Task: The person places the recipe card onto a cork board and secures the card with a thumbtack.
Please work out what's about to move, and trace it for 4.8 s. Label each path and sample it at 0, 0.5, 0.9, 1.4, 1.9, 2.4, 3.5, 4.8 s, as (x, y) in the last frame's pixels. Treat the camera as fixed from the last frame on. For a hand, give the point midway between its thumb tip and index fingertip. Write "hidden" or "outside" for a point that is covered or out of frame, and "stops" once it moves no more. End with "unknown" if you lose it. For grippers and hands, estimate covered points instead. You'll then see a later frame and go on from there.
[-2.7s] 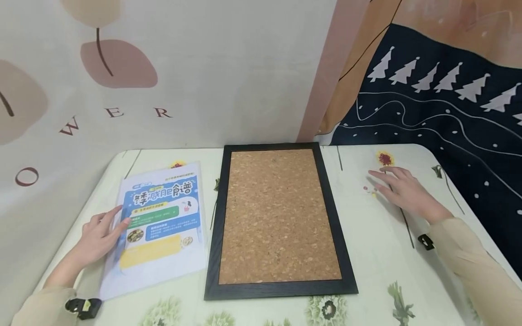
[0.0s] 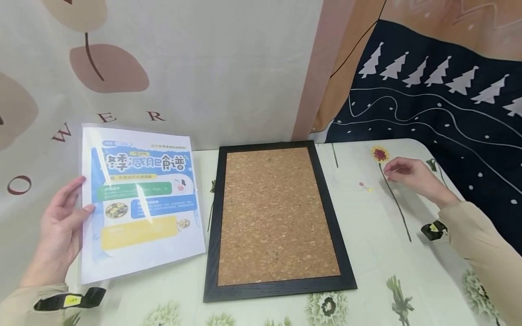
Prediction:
laminated recipe card: (141, 200) (157, 193) (196, 200) (231, 208) (248, 210) (263, 206) (271, 205) (273, 207)
pale pink thumbtack: (385, 173) (378, 161) (374, 165) (358, 165) (342, 169) (326, 167) (293, 151) (276, 151)
left hand: (79, 192) (93, 185) (139, 190) (183, 195) (203, 202) (220, 200) (227, 202) (227, 203)
right hand: (379, 172) (373, 163) (368, 163) (354, 166) (335, 168) (320, 167) (287, 152) (269, 152)

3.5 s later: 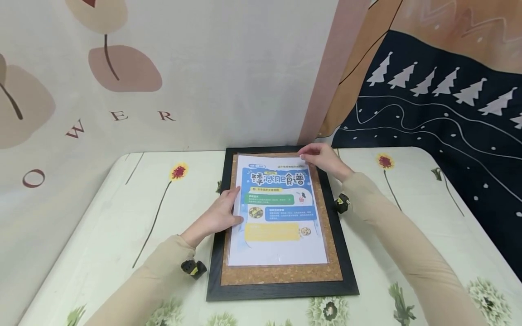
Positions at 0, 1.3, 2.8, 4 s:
pale pink thumbtack: (299, 155) (283, 154) (269, 157) (271, 157)
right hand: (293, 155) (275, 154) (263, 156) (265, 155)

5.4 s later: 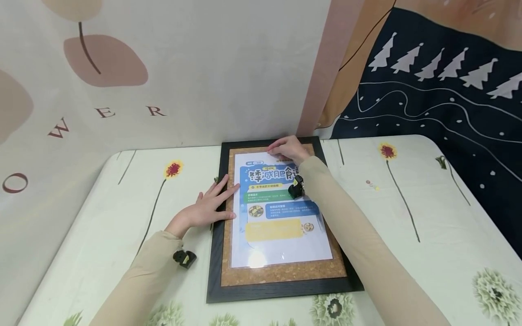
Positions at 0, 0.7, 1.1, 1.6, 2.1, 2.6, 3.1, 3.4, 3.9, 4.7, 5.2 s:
right hand: (261, 150) (261, 149) (261, 150) (261, 151) (261, 151) (261, 151) (282, 149) (307, 155) (339, 172) (363, 176) (364, 179)

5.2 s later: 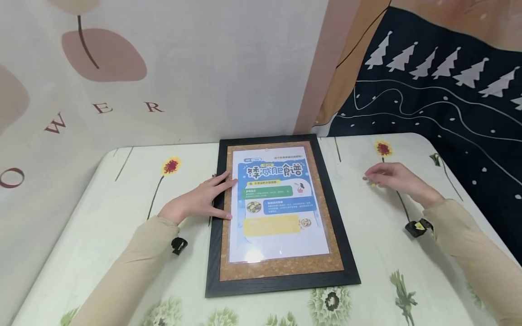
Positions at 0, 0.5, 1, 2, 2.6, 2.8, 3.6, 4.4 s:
yellow thumbtack: (374, 185) (374, 185) (372, 185) (355, 182) (344, 182) (341, 182) (327, 186) (320, 186)
right hand: (361, 176) (362, 174) (365, 184) (349, 181) (338, 182) (334, 181) (320, 186) (312, 186)

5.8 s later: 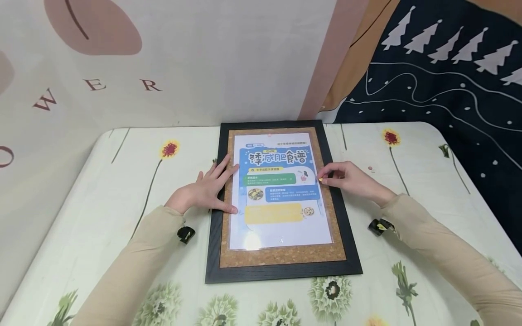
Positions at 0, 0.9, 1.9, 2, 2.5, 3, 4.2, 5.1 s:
right hand: (314, 180) (311, 183) (310, 184) (310, 185) (310, 185) (311, 182) (310, 183) (331, 179)

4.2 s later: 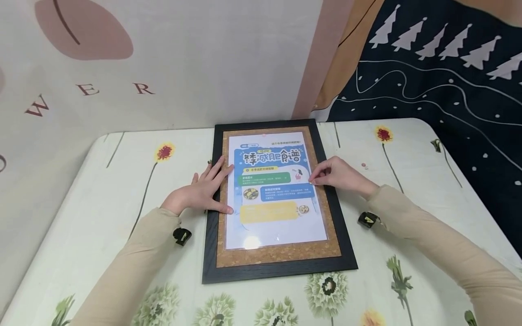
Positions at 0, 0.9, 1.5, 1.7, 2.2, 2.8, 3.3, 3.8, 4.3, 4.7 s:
dark pink thumbtack: (364, 165) (364, 165) (364, 165) (364, 165) (364, 165) (364, 165) (363, 165) (362, 166) (361, 166) (350, 169)
right hand: (305, 181) (325, 177) (342, 171) (347, 167) (360, 156) (362, 162) (359, 165) (359, 166) (359, 163) (345, 165)

